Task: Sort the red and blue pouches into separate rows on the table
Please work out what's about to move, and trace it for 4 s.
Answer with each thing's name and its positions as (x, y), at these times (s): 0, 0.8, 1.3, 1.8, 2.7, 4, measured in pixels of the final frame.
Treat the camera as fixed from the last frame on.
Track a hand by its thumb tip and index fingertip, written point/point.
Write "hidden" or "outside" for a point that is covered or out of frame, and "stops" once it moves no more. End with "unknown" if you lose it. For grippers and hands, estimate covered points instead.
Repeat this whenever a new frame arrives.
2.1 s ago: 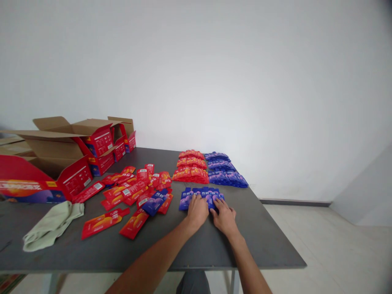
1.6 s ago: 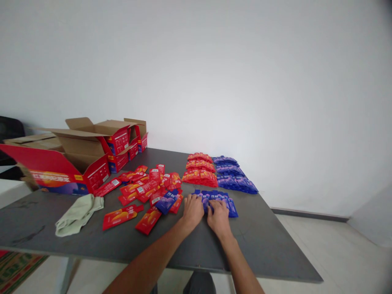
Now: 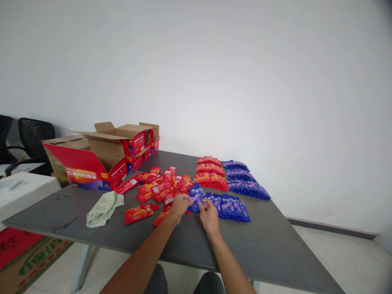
blue pouch: (195, 198) (220, 203) (221, 203) hidden hidden hidden
left hand: (196, 200)/(193, 202) (220, 212)/(222, 204) (220, 217)/(221, 205) (212, 210)/(214, 199) (142, 191)/(144, 186) (145, 179)/(149, 175)
right hand: (200, 202)/(201, 201) (226, 211)/(224, 205) (228, 215)/(226, 207) (218, 211)/(216, 201) (150, 190)/(147, 186) (151, 189)/(152, 180)

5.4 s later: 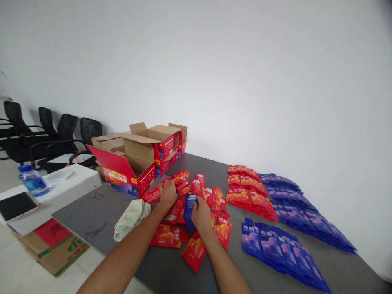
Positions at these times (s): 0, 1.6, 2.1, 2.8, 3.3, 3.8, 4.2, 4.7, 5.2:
blue pouch: (190, 210) (229, 234) (238, 230) (266, 240) (272, 245) (272, 245) hidden hidden hidden
left hand: (172, 190)/(175, 184) (212, 233)/(221, 224) unknown
right hand: (197, 202)/(195, 197) (238, 226)/(231, 220) (252, 243)/(247, 248) (279, 259)/(271, 242) (285, 270)/(275, 252) (283, 271)/(275, 251) (263, 253)/(254, 241) (233, 242)/(226, 237) (228, 228)/(224, 225)

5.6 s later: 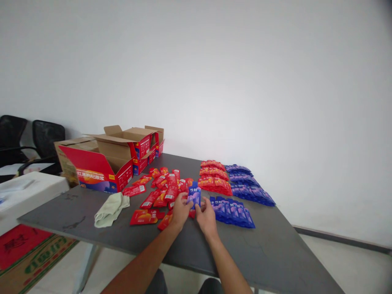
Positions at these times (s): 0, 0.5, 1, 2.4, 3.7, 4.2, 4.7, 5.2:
row of blue pouches: (232, 212) (232, 212) (228, 208) (243, 212) (262, 214) (261, 214) (266, 216) (266, 216)
blue pouch: (194, 196) (228, 205) hidden hidden hidden hidden hidden hidden
left hand: (192, 202)/(189, 194) (228, 213)/(228, 204) (235, 220)/(231, 204) (249, 227)/(248, 212) (274, 228)/(270, 211) (267, 226)/(260, 208) (224, 210)/(220, 197) (197, 199)/(198, 193)
right hand: (198, 204)/(200, 198) (233, 216)/(230, 207) (237, 223)/(236, 210) (254, 228)/(253, 212) (277, 230)/(275, 214) (271, 224)/(268, 208) (231, 210)/(229, 196) (202, 205)/(202, 194)

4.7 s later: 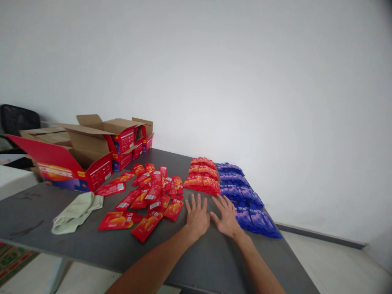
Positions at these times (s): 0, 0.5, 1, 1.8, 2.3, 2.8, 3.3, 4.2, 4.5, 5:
red pouch: (174, 210) (176, 209) (183, 214) (184, 210) (186, 208) (189, 205) (192, 202) (192, 201) (189, 199) (189, 198)
left hand: (209, 214)/(206, 198) (181, 200)/(183, 193) (184, 197)/(188, 194) (189, 191)/(185, 198) (190, 199)/(186, 201) (193, 197)/(189, 207) (194, 197)/(189, 209) (189, 204)/(187, 209) (182, 198)/(184, 196) (183, 196)/(181, 193)
right hand: (216, 213)/(216, 199) (186, 207)/(187, 195) (187, 198)/(185, 198) (192, 195)/(191, 203) (196, 194)/(195, 202) (200, 192)/(198, 202) (204, 191)/(201, 202) (201, 201)/(200, 200) (196, 201)/(195, 196) (191, 204)/(189, 200)

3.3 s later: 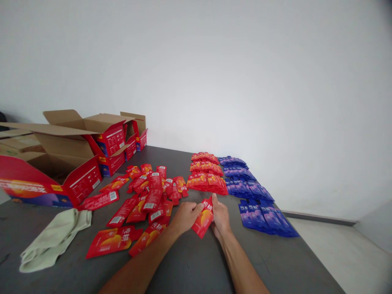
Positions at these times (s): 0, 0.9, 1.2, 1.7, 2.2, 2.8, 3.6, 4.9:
red pouch: (180, 185) (180, 185) (180, 185) (180, 185) (180, 186) (179, 183) (189, 200) (196, 214)
left hand: (202, 203)/(198, 217) (196, 209)/(194, 215) (187, 204)/(189, 200) (188, 201)/(185, 197) (182, 196)/(178, 195) (176, 193)/(173, 194) (182, 187)/(180, 184) (192, 206)/(191, 205)
right hand: (214, 196)/(211, 208) (209, 205)/(208, 203) (204, 206)/(202, 200) (198, 210)/(195, 205) (198, 211)/(195, 209) (195, 215)/(194, 205) (196, 205)/(196, 205) (209, 232)/(202, 207)

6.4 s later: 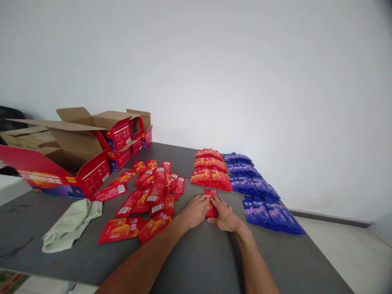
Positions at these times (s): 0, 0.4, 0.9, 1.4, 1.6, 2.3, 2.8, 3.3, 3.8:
red pouch: (212, 207) (196, 208) (206, 210) (206, 210) (206, 210) (206, 210) (206, 210) (217, 205) (214, 204)
red pouch: (208, 203) (192, 208) (203, 210) (203, 210) (203, 210) (203, 210) (203, 210) (209, 204) (210, 204)
red pouch: (179, 186) (179, 182) (183, 184) (195, 192) (199, 189) (189, 196) (195, 194) (198, 201) (204, 203)
left hand: (208, 206)/(213, 200) (186, 195)/(185, 188) (182, 189)/(184, 191) (185, 182)/(186, 184) (189, 185)/(187, 185) (185, 181)/(183, 184) (187, 180)/(188, 182) unknown
right hand: (210, 221)/(210, 197) (199, 200)/(197, 189) (197, 200)/(192, 192) (203, 190)/(202, 194) (209, 189)/(209, 196) (199, 198)/(200, 204) (204, 196)/(204, 201) (216, 203)/(214, 193) (212, 220)/(212, 198)

